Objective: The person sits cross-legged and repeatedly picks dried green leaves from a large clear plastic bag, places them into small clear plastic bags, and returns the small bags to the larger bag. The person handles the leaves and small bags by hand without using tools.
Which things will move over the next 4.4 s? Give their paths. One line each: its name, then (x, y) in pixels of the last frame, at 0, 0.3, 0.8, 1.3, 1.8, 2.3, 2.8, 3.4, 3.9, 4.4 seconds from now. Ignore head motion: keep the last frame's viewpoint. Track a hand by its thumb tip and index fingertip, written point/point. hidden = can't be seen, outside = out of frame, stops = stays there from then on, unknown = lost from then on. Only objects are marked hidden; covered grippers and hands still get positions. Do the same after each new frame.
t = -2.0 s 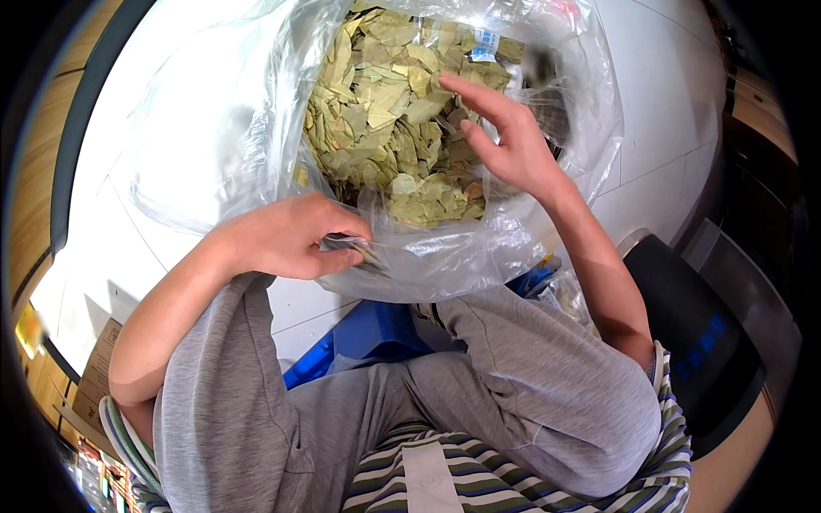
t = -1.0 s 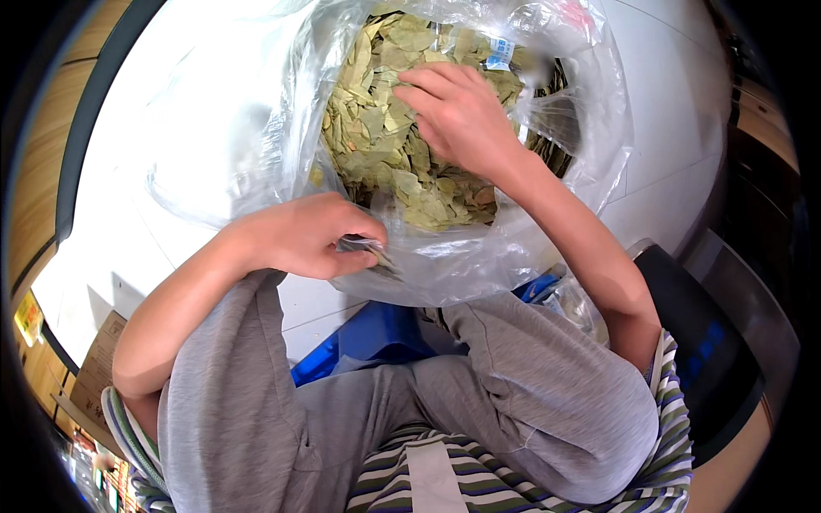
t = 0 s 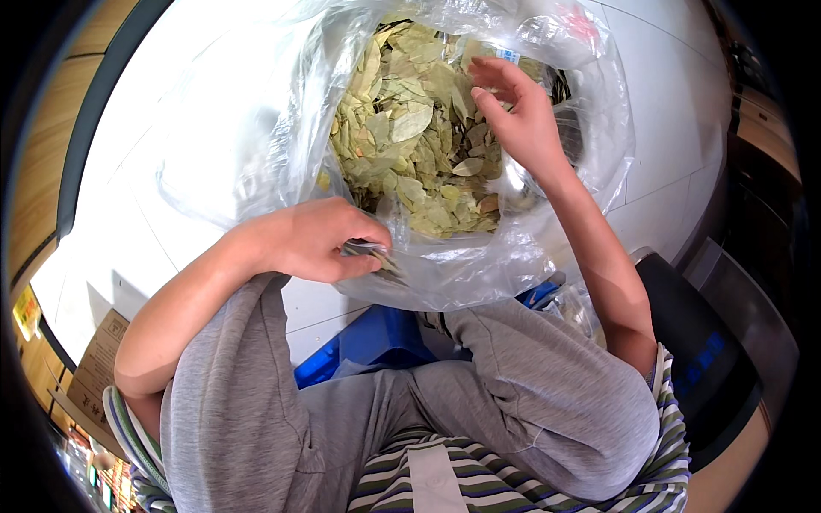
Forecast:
broad olive bay leaf: hidden hidden hidden hidden hidden hidden (473, 144) (448, 111) (441, 109) (430, 111)
pale oval bay leaf: hidden hidden hidden hidden hidden hidden hidden (441, 145) (433, 140) (425, 139)
right hand: (475, 90)/(469, 70) (431, 130)/(428, 123) (482, 89)/(478, 74) (432, 225)/(447, 216) (452, 174)/(467, 177) (467, 219)/(468, 213) (466, 153)/(466, 143) (454, 123)/(455, 110) (470, 117)/(466, 104) (452, 133)/(467, 127)

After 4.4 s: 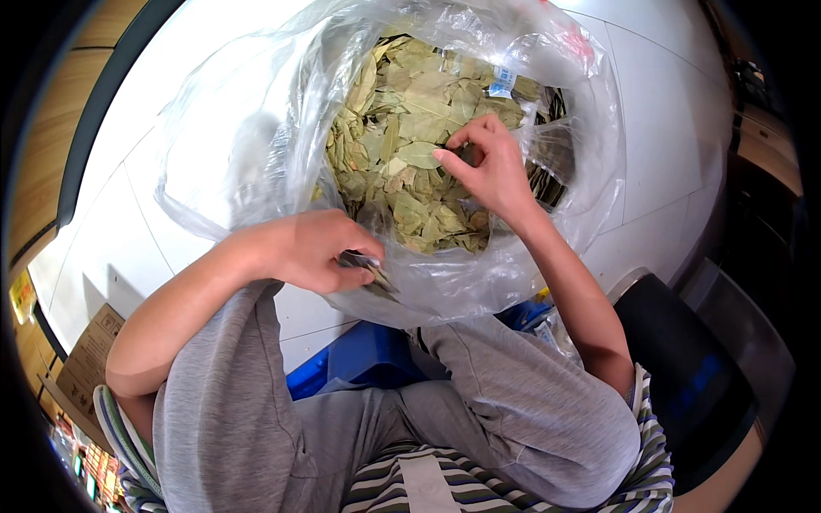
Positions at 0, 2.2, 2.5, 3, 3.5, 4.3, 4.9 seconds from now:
small clear zip bag of leaves: (376, 277) (394, 215) (393, 216) (391, 216) (401, 215) (401, 216) (375, 282)
pale oval bay leaf: (419, 155) (392, 222) hidden hidden hidden hidden hidden
pale green bay leaf: hidden hidden hidden hidden (452, 139) (464, 153) (440, 116)
left hand: (366, 277)/(371, 271) (381, 251)/(392, 215) (381, 248)/(389, 208) (376, 249)/(389, 209) (370, 250)/(381, 212) (373, 253)/(381, 214) (364, 296)/(377, 276)
right hand: (446, 150)/(461, 144) (415, 228)/(417, 213) (416, 221)/(417, 209) (427, 201)/(413, 182) (450, 131)/(461, 118) (470, 121)/(476, 144) (452, 225)/(461, 218)

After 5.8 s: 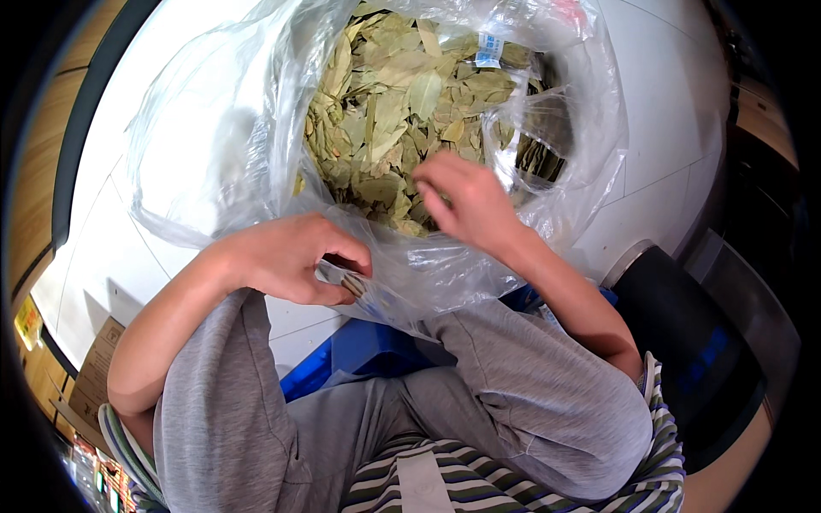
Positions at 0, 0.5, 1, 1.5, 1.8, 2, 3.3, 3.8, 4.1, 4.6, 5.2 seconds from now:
right hand: (428, 195)/(421, 174) (393, 280)/(372, 252) (437, 216)/(432, 205) (443, 180)/(444, 172) (438, 209)/(441, 204) (463, 228)/(476, 213) (447, 202)/(436, 201) (446, 197)/(438, 196) (458, 204)/(456, 197) (472, 164)/(470, 146) (492, 138)/(490, 102)

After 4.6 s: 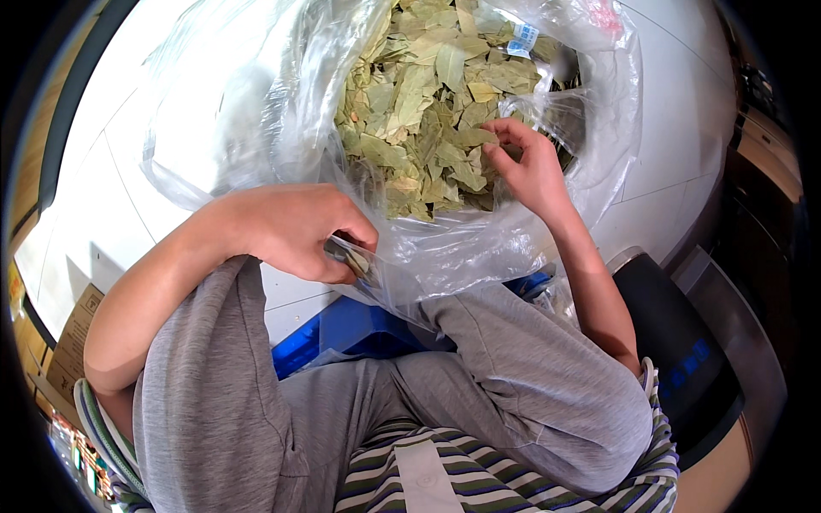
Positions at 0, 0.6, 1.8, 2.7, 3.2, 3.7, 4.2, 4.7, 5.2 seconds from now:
small clear zip bag of leaves: (367, 271) (366, 271) (367, 265) (367, 259) (368, 253) (370, 247) (375, 226) (404, 173) (375, 231)
long pointed bay leaf: hidden hidden (499, 115) (475, 110) (518, 76) (506, 81) (518, 101) (512, 112) hidden
right hand: (488, 149)/(486, 131) (514, 126)/(517, 90) (499, 125)/(497, 124) (485, 111)/(489, 113) (549, 81)/(539, 81) (541, 89)/(529, 94) (544, 95)/(541, 107) (543, 110)/(539, 106) (521, 102)/(513, 79)

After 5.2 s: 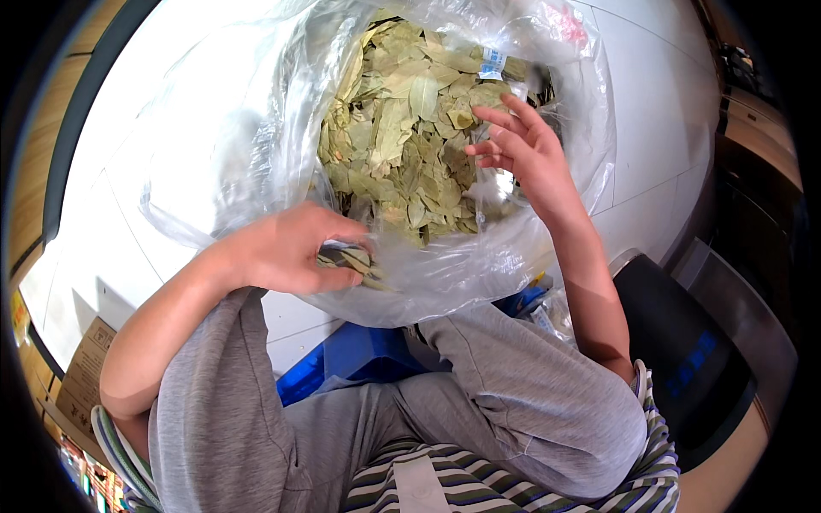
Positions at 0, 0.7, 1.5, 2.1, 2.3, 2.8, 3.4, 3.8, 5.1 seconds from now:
small clear zip bag of leaves: (366, 263) (356, 284) (358, 294) (362, 293) (359, 292) (361, 290) (356, 289) stops
left hand: (354, 277)/(367, 253) (347, 294)/(357, 274) (340, 308)/(351, 287) (343, 308)/(356, 286) (342, 302)/(344, 287) (342, 301)/(344, 284) (340, 302)/(340, 287) (339, 302)/(344, 289) (334, 307)/(346, 287)
right hand: (494, 126)/(487, 103) (460, 109)/(460, 100) (425, 174)/(435, 182) (391, 189)/(391, 170) (415, 160)/(417, 142) (371, 142)/(380, 139) (456, 78)/(478, 59) (379, 190)/(350, 161) (432, 125)/(431, 90)

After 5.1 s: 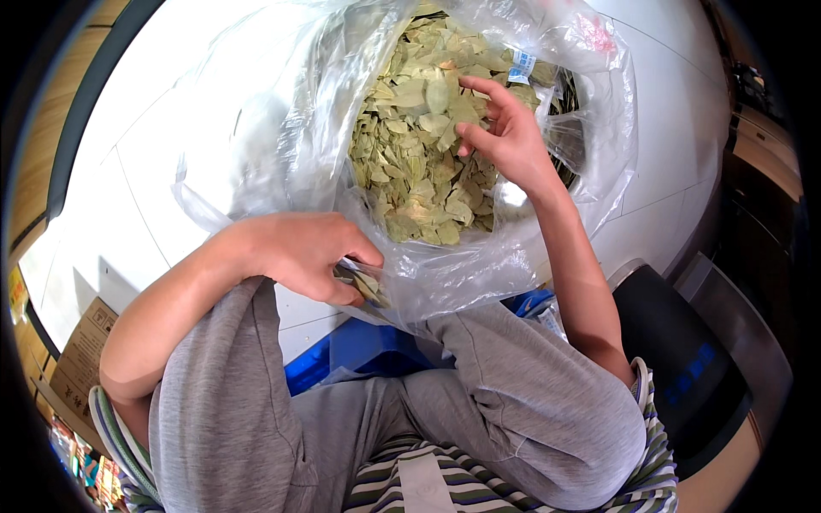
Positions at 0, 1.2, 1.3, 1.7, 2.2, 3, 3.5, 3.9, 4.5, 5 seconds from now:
small clear zip bag of leaves: (372, 287) (370, 288) (370, 287) (369, 287) (368, 288) (404, 198) (403, 193) (393, 184) stops
dark olive bay leaf: hidden (436, 127) (432, 136) (418, 109) (418, 109) (418, 109) (418, 109) hidden hidden hidden
tapered green bay leaf: hidden hidden hidden hidden (410, 153) (484, 126) (428, 168) (432, 160) (428, 183) (423, 185)
left hand: (350, 300)/(363, 281) (349, 302)/(361, 283) (349, 302)/(361, 283) (350, 302)/(361, 282) (353, 302)/(354, 285) (378, 228)/(379, 193) (387, 219)/(396, 187) (386, 213)/(398, 182) (386, 207)/(399, 177) (387, 215)/(400, 188)
right hand: (458, 124)/(457, 89) (439, 142)/(461, 144) (441, 143)/(457, 143) (455, 111)/(459, 101) (417, 161)/(409, 144) (512, 111)/(505, 117) (455, 158)/(449, 144) (447, 176)/(446, 145) (446, 198)/(441, 172) (448, 193)/(448, 164)

